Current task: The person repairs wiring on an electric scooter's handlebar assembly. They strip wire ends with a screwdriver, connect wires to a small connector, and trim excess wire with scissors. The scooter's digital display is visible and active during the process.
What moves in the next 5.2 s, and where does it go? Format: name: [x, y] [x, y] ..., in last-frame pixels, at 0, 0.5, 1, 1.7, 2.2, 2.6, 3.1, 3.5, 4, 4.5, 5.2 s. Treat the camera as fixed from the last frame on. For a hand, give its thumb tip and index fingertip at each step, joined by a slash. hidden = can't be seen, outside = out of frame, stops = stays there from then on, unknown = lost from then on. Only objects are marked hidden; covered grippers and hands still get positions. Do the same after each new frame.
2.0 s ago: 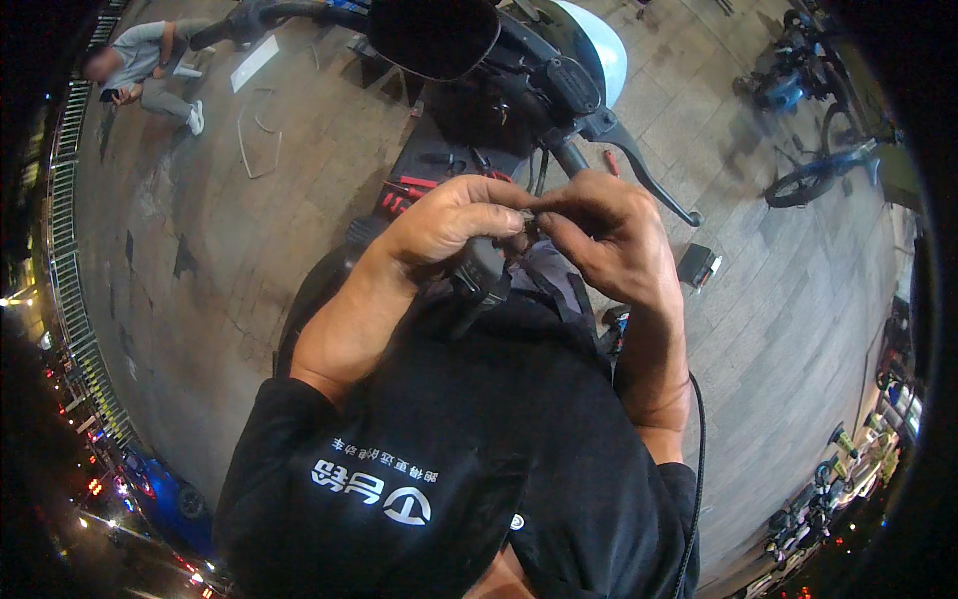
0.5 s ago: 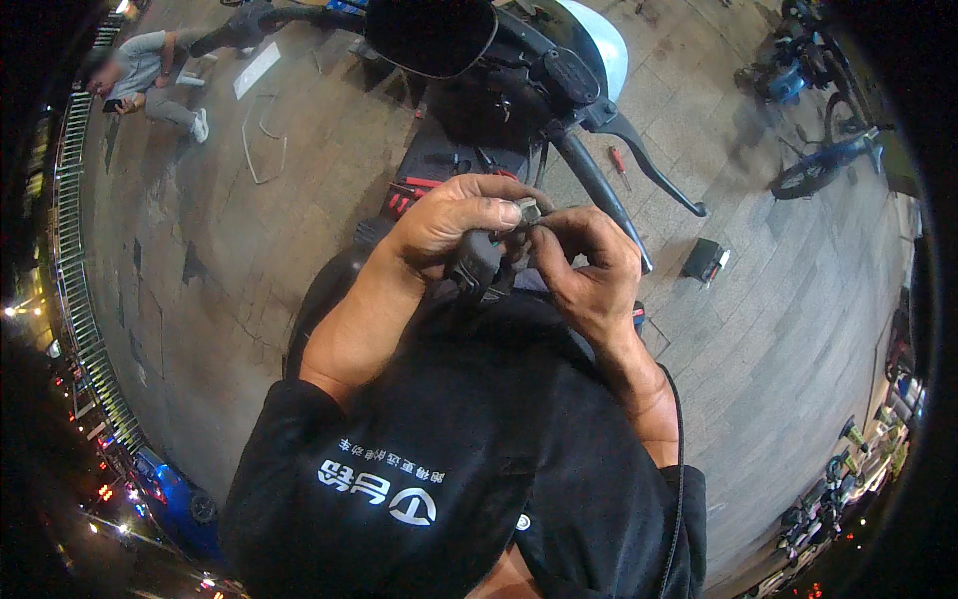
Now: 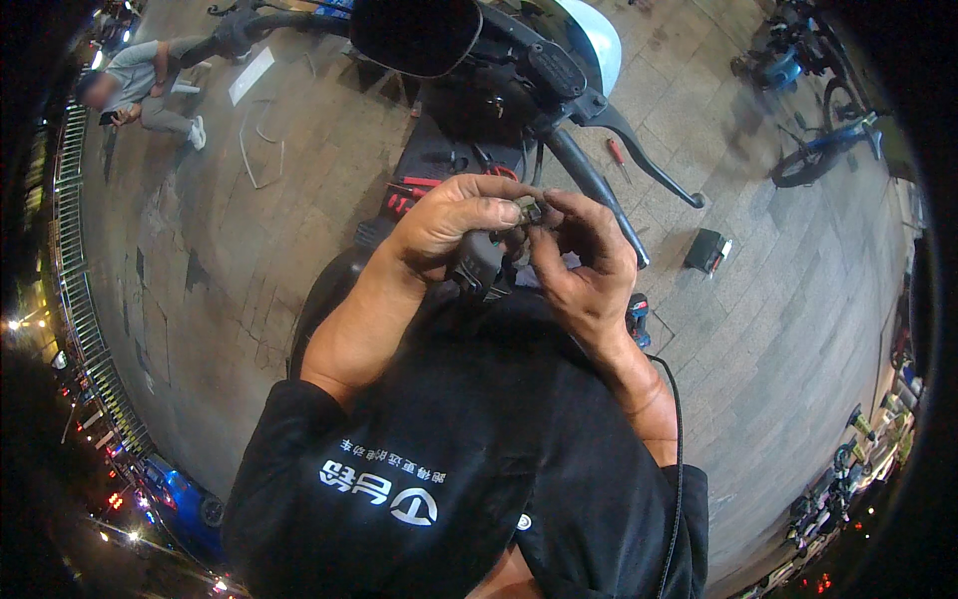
black throttle grip with switch housing and wires: [479, 265] [482, 267] [483, 269] [487, 269] [499, 267] [546, 243] [587, 236] [599, 221] [592, 241] [507, 271] [483, 258]
tiny black switch insert: [536, 214] [548, 223] [552, 225] [550, 227] hidden hidden hidden hidden hidden hidden hidden
left hand: [511, 209]/[540, 200] [509, 209]/[542, 200] [511, 215]/[546, 203] [515, 215]/[548, 203] [540, 223]/[567, 201] [587, 202]/[610, 185] [602, 182]/[619, 162] [616, 168]/[622, 167] [604, 187]/[621, 164] [521, 199]/[557, 197] [516, 201]/[544, 196]
right hand: [536, 231]/[549, 205] [557, 234]/[557, 207] [557, 236]/[567, 213] [557, 236]/[585, 203] [586, 284]/[577, 274] [560, 289]/[560, 283] [402, 304]/[395, 294] [372, 321]/[365, 316] [426, 319]/[410, 300] [625, 310]/[624, 293] [549, 188]/[545, 179]

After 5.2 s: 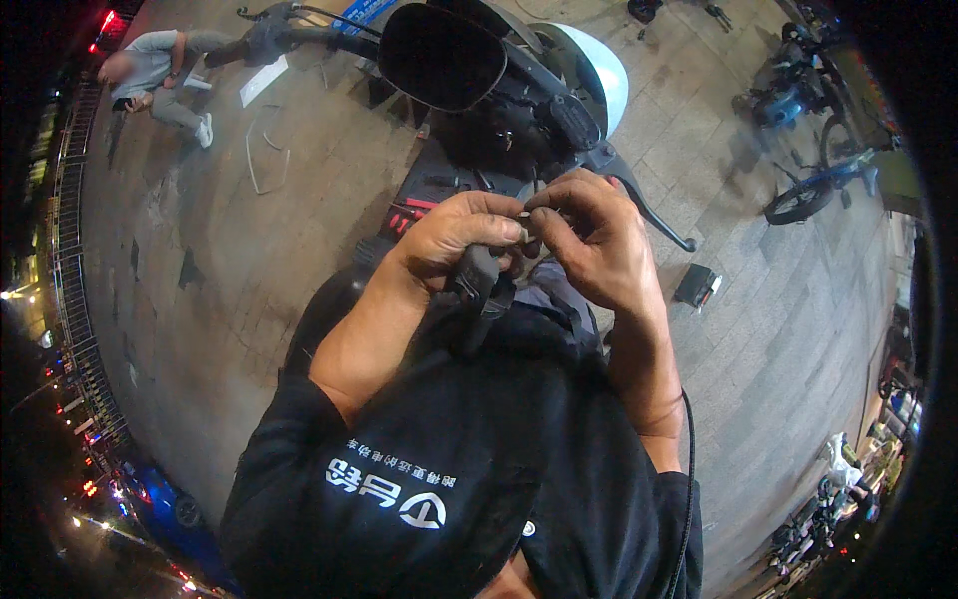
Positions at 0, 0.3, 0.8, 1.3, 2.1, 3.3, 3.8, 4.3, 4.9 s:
small whitish switch casing: [525, 222] [524, 227] [529, 239] [563, 259] [543, 263] hidden hidden hidden hidden
left hand: [512, 227]/[539, 224] [513, 217]/[535, 212] [510, 225]/[530, 213] [504, 218]/[525, 218] [486, 211]/[509, 212] [498, 213]/[518, 220] [499, 210]/[516, 217] [488, 203]/[514, 217] [507, 228]/[518, 229]
right hand: [545, 216]/[541, 207] [546, 225]/[540, 209] [531, 256]/[552, 228] [569, 259]/[563, 235] [535, 281]/[545, 248] [542, 244]/[538, 229] [553, 249]/[542, 235] [538, 242]/[543, 220] [535, 229]/[531, 228]

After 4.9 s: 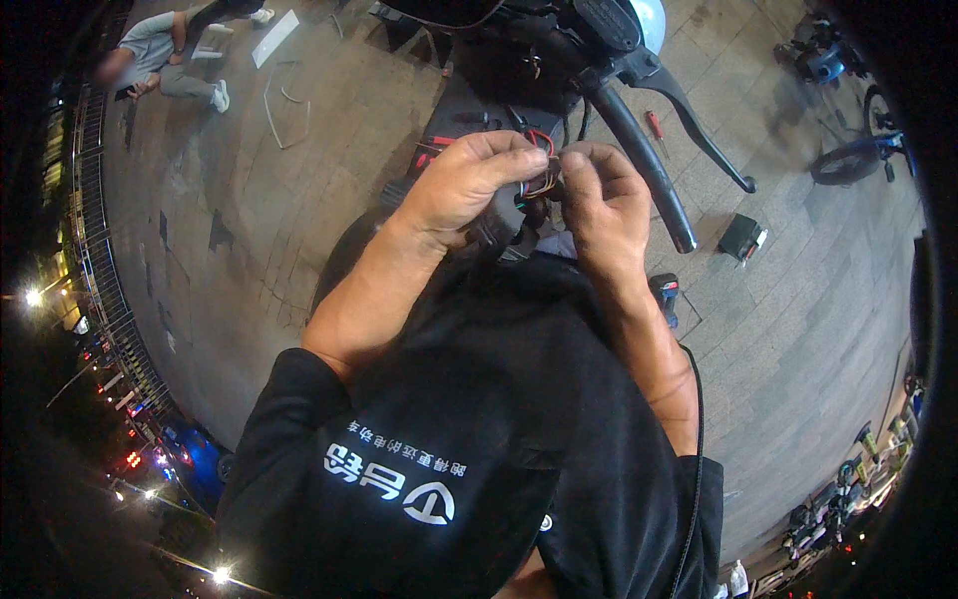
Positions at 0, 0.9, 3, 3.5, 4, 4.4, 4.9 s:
black throttle grip with switch housing and wires: [500, 219] [523, 228] [485, 191] [469, 165] [447, 162] [456, 160] [490, 169]
left hand: [533, 156]/[546, 157] [555, 133]/[566, 148] [441, 162]/[482, 160] [406, 207]/[442, 199] [399, 217]/[429, 207] [406, 192]/[433, 187] [479, 68]/[499, 85]
right hand: [567, 157]/[562, 158] [582, 177]/[589, 153] [518, 157]/[519, 148] [553, 149]/[555, 143] [519, 156]/[535, 135] [533, 156]/[538, 144] [597, 223]/[600, 216]

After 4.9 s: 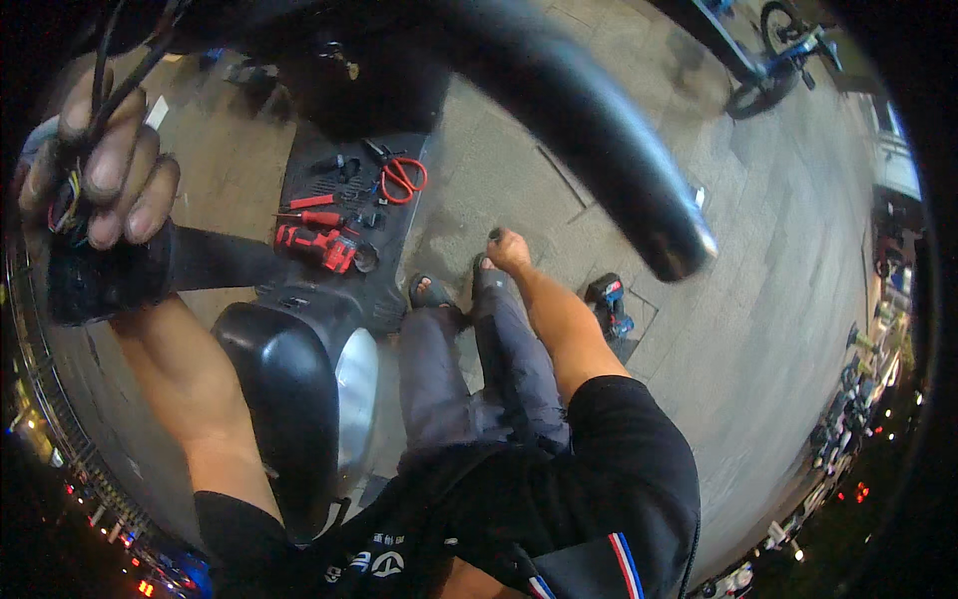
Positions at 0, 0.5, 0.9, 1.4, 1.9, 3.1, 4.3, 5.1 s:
black throttle grip with switch housing and wires: [135, 270] [255, 224] [408, 88] [291, 219] [241, 292] [135, 375] [153, 374] [140, 339]
clear-handled screwdriver: hidden [252, 455] [256, 440] [319, 480] [860, 505] outside outside outside
left hand: [47, 129]/[79, 128] [197, 133]/[234, 54] outside [245, 37]/outside [159, 76]/[222, 44] [106, 152]/[179, 129] [131, 163]/[197, 140] [135, 154]/[198, 127]
right hand: [490, 245]/[492, 236] [363, 329]/[353, 313] [286, 467]/[283, 462] [350, 513]/[321, 505] [851, 522]/[876, 415] [109, 340]/[96, 150] [177, 376]/[97, 307] [181, 421]/[92, 322]

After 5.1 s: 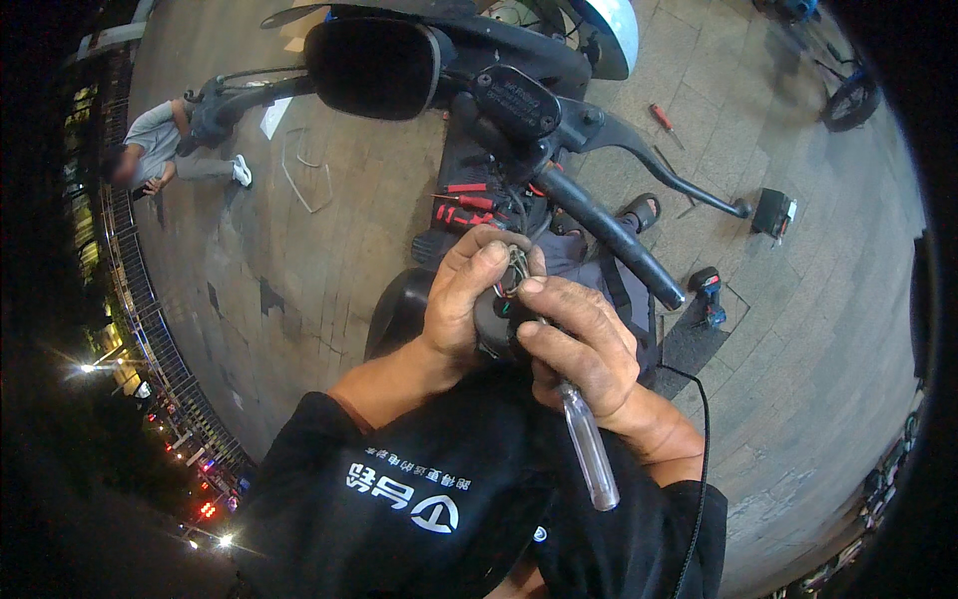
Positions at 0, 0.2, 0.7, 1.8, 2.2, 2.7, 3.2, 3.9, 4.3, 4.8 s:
clear-handled screwdriver: [572, 398] [574, 399] [582, 398] [581, 394] [588, 393] stops

